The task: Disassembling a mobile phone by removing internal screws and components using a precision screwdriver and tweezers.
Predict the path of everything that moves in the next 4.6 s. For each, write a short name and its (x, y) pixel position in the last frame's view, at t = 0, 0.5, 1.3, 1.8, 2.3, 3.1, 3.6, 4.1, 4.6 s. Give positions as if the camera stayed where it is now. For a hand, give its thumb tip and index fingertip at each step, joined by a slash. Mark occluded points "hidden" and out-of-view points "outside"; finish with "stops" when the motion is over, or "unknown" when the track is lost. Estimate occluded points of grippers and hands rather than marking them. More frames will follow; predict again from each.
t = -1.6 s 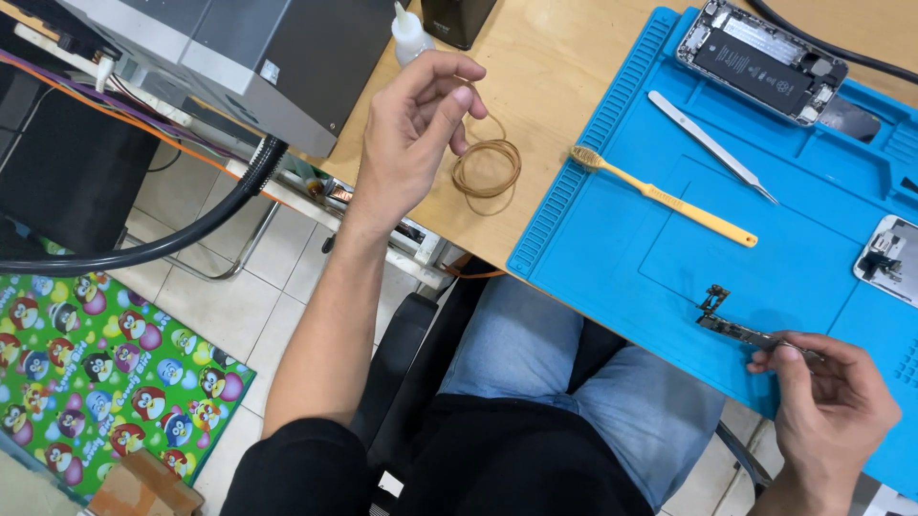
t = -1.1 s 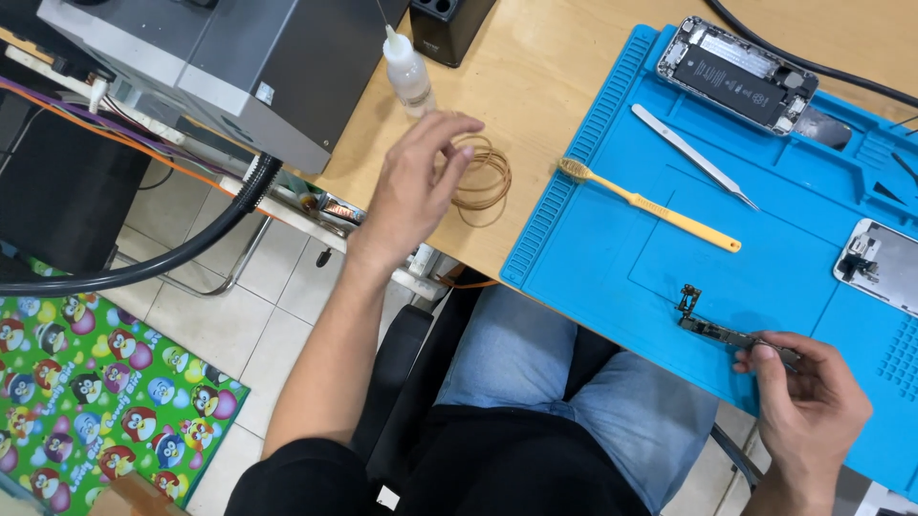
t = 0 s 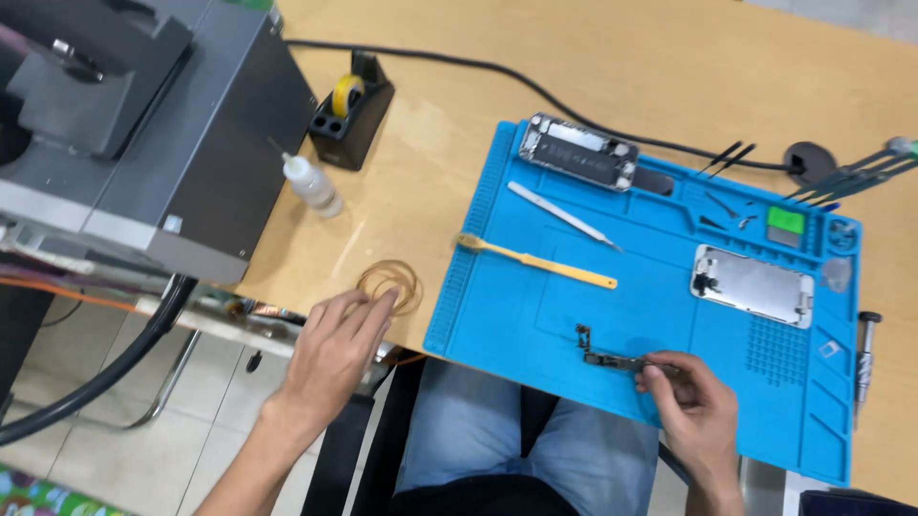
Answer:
bunch of tan rubber bands: (390, 287) (384, 301) (134, 207) (89, 211) stops
phone logic board: (614, 361) (614, 360) (626, 354) (636, 351) (656, 343) (647, 349) (635, 354) (644, 349) (634, 353)
left hand: (386, 319)/(394, 292) (349, 327)/(392, 306) (87, 187)/(77, 153) outside (327, 333)/(300, 356) (334, 332)/(336, 320) (342, 329)/(336, 313) (333, 351)/(324, 355) (329, 359)/(321, 343)
right hand: (651, 371)/(648, 359) (650, 372)/(647, 357) (656, 355)/(664, 344) (666, 344)/(673, 338) (694, 348)/(692, 337) (685, 352)/(682, 342) (670, 355)/(674, 345) (682, 354)/(683, 342) (668, 354)/(672, 344)

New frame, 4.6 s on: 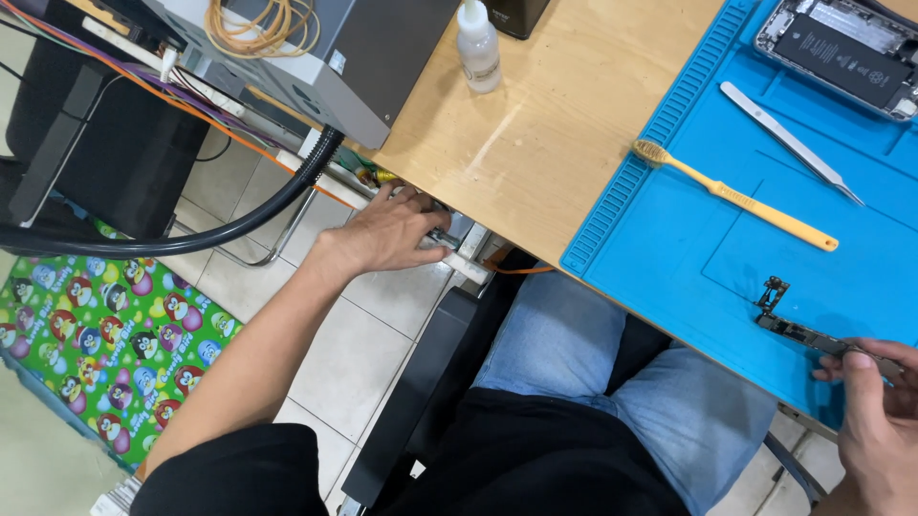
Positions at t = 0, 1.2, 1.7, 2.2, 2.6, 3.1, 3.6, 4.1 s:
phone logic board: (800, 334) outside outside outside outside outside outside (916, 341)
metal circuit board holder with spring clamp: hidden (843, 410) outside (795, 309) (822, 312) (827, 309) (832, 313) (833, 315)
left hand: (448, 254)/(439, 236) (836, 364)/(831, 363) outside (717, 318)/(757, 238) (750, 301)/(782, 253) (744, 343)/(787, 256) (759, 293)/(750, 288) (760, 303)/(753, 300)
right hand: (854, 347)/(863, 337) outside outside outside outside outside outside (916, 367)/outside

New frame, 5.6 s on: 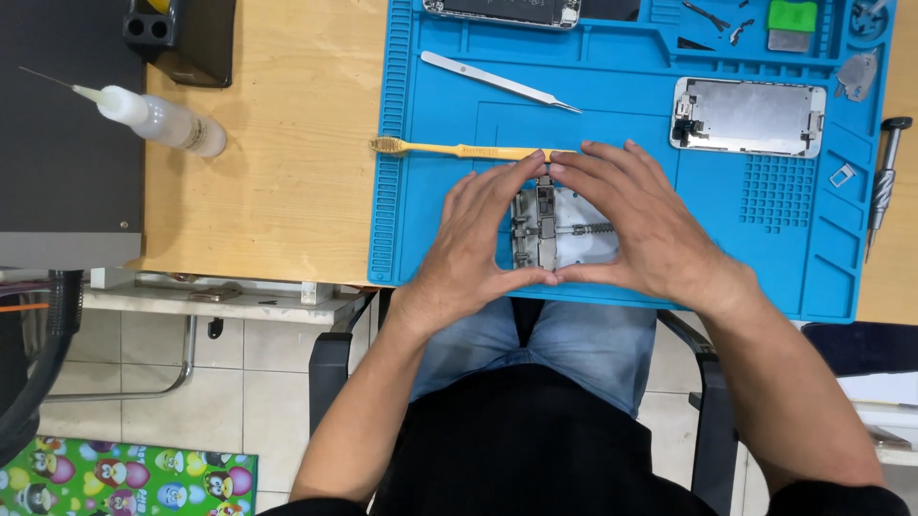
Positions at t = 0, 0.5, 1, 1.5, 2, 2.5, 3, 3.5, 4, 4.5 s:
phone logic board: (545, 218) (547, 219) (531, 213) stops
left hand: (564, 286)/(539, 163) (520, 241)/(526, 198) (515, 223)/(511, 222) (514, 225)/(516, 220) (523, 261)/(511, 249) (516, 247)/(512, 248) (525, 265)/(535, 198) (534, 256)/(542, 220) (534, 253)/(545, 220) (524, 263)/(518, 223)
right hand: (555, 285)/(553, 171) (549, 275)/(543, 170) (534, 263)/(522, 164) (532, 264)/(522, 165) (533, 268)/(519, 165) (530, 266)/(518, 165) (535, 267)/(523, 160) (538, 267)/(531, 156) (557, 271)/(570, 181) (538, 265)/(534, 155)

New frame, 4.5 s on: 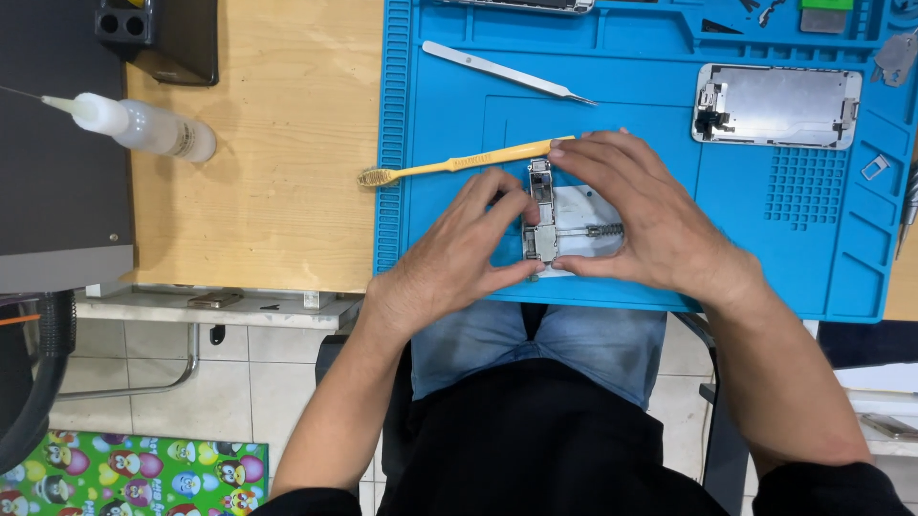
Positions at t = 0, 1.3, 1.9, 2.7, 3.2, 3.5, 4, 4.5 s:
left hand: (539, 270)/(533, 229) (534, 259)/(532, 226) (547, 260)/(557, 233) (543, 262)/(560, 228) (542, 260)/(560, 226) (543, 260)/(556, 230) (541, 262)/(561, 224) (541, 261)/(555, 228)
right hand: (554, 272)/(551, 156) (549, 262)/(549, 162) (553, 268)/(553, 159) (575, 245)/(571, 229) (562, 246)/(567, 227) (563, 248)/(577, 212) (561, 247)/(572, 195) (561, 247)/(570, 194)

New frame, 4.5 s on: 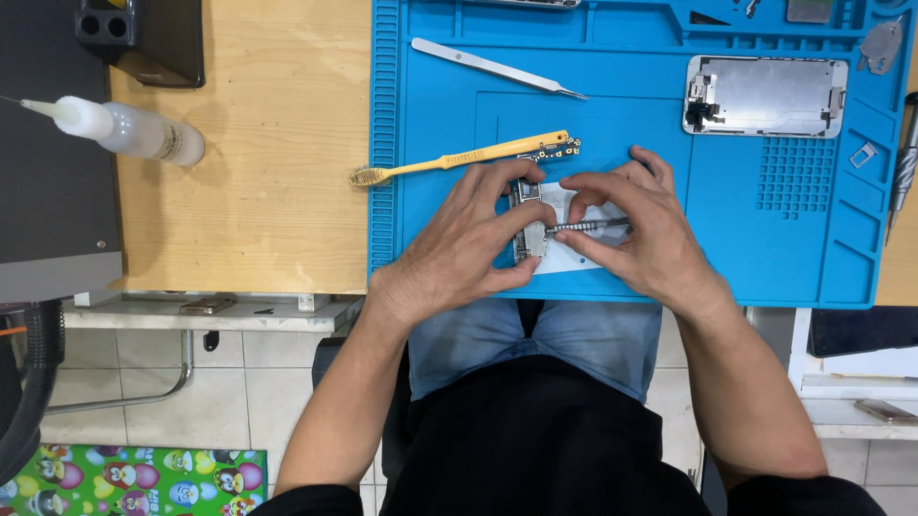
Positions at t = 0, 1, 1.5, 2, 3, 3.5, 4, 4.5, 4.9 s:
metal circuit board holder with spring clamp: (574, 226) (571, 227) (573, 226) (581, 224) (591, 228) (592, 238) (591, 244) (586, 229) (591, 227)
left hand: (537, 257)/(549, 223) (535, 255)/(549, 225) (536, 255)/(551, 226) (537, 256)/(553, 227) (554, 262)/(566, 235) (558, 269)/(568, 241) (688, 420)/(646, 414) (825, 371)/(833, 368) (812, 348)/(822, 330)
right hand: (556, 242)/(563, 189) (553, 240)/(567, 178) (554, 240)/(573, 151) (638, 232)/(649, 197) (622, 234)/(618, 220) (632, 229)/(610, 233) (649, 226)/(617, 239) (633, 215)/(593, 218) (627, 220)/(606, 226)

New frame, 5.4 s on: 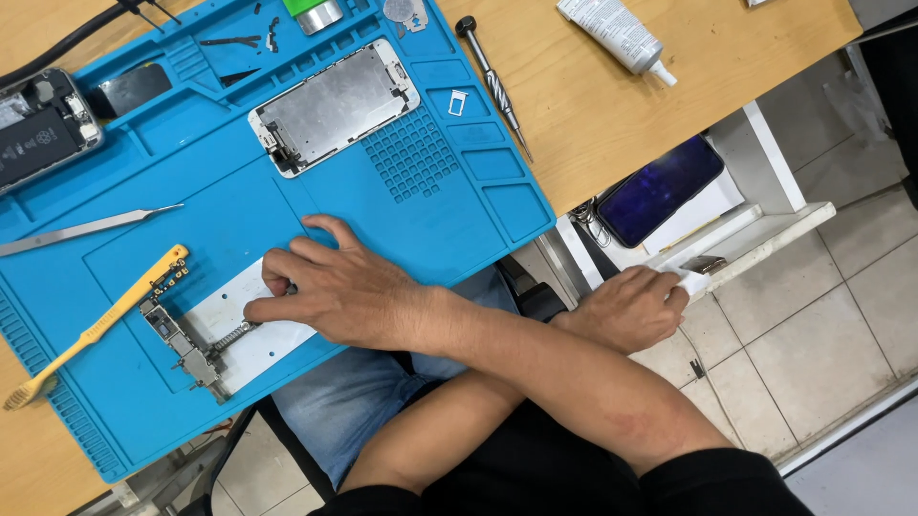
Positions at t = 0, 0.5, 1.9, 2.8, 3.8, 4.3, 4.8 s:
metal circuit board holder with spring clamp: (241, 327) (245, 333) (248, 331) (261, 324) (267, 325) (260, 329) (281, 310)
white tissue: (691, 282) hidden (534, 309) (99, 414) (46, 416) (111, 406) (261, 321)
left hand: (679, 310)/(670, 295) (644, 292)/(633, 271) (551, 313)/(541, 309) (88, 454)/(70, 417) (8, 418)/outside (118, 401)/(89, 416) (240, 325)/(246, 335)
right hand: (285, 289)/(261, 311) (288, 297)/(264, 317) (292, 292)/(266, 313) (299, 300)/(271, 312) (305, 300)/(274, 315) (298, 302)/(267, 315) (298, 304)/(304, 318)

